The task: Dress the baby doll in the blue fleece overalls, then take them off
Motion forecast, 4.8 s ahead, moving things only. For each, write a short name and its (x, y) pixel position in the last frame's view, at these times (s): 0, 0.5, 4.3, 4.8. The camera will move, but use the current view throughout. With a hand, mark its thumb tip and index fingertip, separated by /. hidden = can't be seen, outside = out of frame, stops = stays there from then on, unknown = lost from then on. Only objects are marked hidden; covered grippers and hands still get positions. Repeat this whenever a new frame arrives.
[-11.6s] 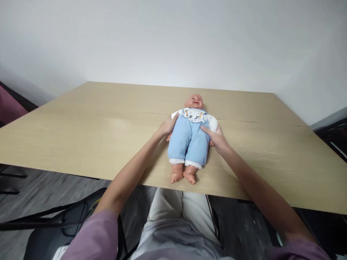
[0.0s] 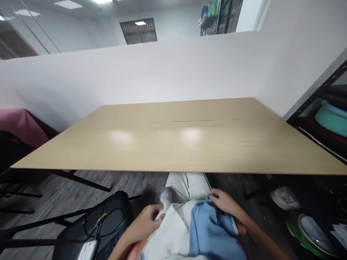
baby doll: (185, 235) (186, 233) hidden (192, 145)
blue fleece overalls: (213, 231) (211, 230) (196, 186) (196, 186)
left hand: (169, 216)/(163, 221) (172, 212)/(168, 216) unknown
right hand: (209, 195)/(213, 201) (231, 226)/(236, 240) unknown

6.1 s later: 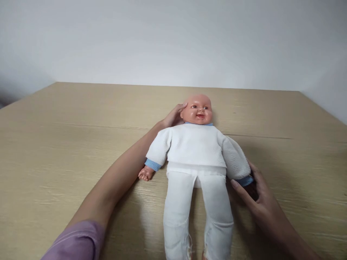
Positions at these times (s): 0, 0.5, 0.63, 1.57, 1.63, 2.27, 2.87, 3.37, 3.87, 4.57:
baby doll: (196, 165) (197, 164) (196, 164) (196, 164) (196, 165) (197, 161) (204, 230) stops
left hand: (188, 102)/(198, 112) (190, 103)/(200, 109) (189, 103)/(198, 108) (191, 103)/(201, 111) (192, 103)/(202, 112) (163, 125)/(168, 124) outside outside unknown
right hand: (232, 180)/(239, 160) (231, 180)/(237, 160) (232, 180)/(237, 160) (231, 179)/(235, 160) (231, 179)/(235, 159) (233, 180)/(239, 159) outside outside unknown

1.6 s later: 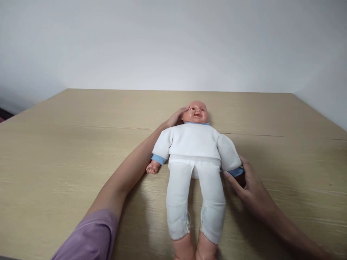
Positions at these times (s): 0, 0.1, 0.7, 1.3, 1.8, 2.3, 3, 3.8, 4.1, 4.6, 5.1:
baby doll: (195, 159) (195, 159) (195, 156) (198, 199) stops
blue fleece overalls: outside outside outside outside outside hidden hidden (221, 227) (228, 237) outside (233, 212)
left hand: (190, 105)/(199, 112) (190, 106)/(199, 113) (165, 125)/(169, 124) outside outside unknown
right hand: (225, 171)/(230, 155) (225, 171)/(230, 154) (227, 173)/(233, 154) outside outside unknown

